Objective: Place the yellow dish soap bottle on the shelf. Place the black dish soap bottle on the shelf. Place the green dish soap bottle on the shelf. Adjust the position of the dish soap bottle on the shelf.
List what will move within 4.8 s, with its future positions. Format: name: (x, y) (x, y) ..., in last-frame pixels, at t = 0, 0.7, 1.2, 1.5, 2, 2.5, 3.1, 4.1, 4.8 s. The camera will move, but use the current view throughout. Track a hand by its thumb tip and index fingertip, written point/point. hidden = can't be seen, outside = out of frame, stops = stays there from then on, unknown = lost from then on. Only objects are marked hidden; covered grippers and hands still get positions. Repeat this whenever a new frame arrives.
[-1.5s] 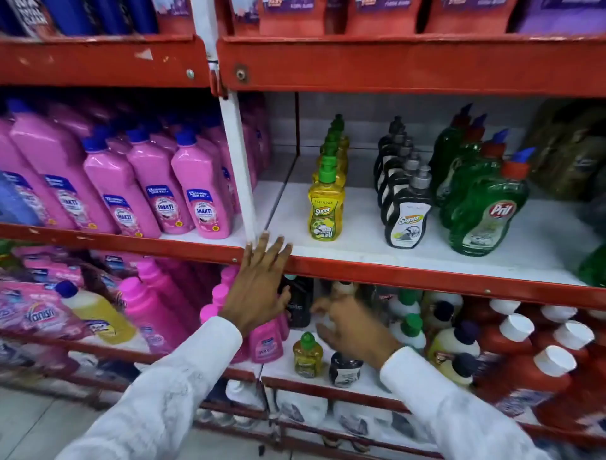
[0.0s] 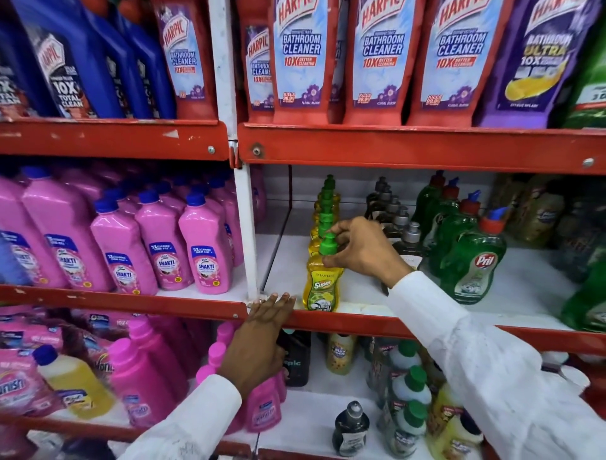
black dish soap bottle with grey cap: (351, 432) (351, 432) (365, 411) (432, 311) (412, 285) stops
green Pril dish soap bottle: (588, 302) (588, 302) (588, 302) (588, 302) (588, 302) (588, 302) outside (487, 279) (487, 280)
left hand: (279, 344)/(294, 293) (336, 360)/(345, 317) (336, 363)/(343, 315) (341, 356)/(340, 321) (350, 356)/(344, 324) (426, 357)/(426, 321) (448, 360)/(449, 319) (475, 315)/(461, 286) (478, 308)/(466, 284)
right hand: (319, 264)/(328, 237) (362, 407)/(359, 384) (369, 407)/(371, 394) (433, 289)/(433, 264) (414, 264)/(416, 243) (491, 275)/(504, 265) (586, 283)/outside (491, 320)/(493, 291) (496, 315)/(492, 293)

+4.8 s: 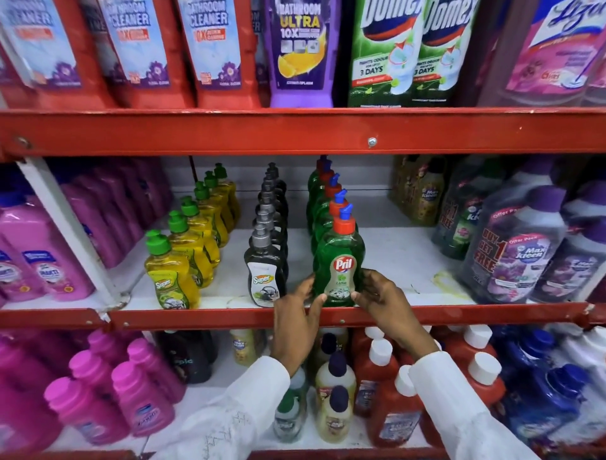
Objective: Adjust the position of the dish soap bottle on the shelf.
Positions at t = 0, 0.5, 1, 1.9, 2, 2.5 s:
left hand: (325, 292)/(317, 269) (252, 294)/(240, 266) (260, 299)/(253, 278) (154, 303)/(145, 276) (162, 305)/(159, 280) (167, 302)/(163, 278)
right hand: (351, 297)/(354, 275) (279, 297)/(277, 269) (286, 295)/(283, 276) (190, 307)/(198, 281) (183, 305)/(192, 280) (192, 299)/(196, 281)

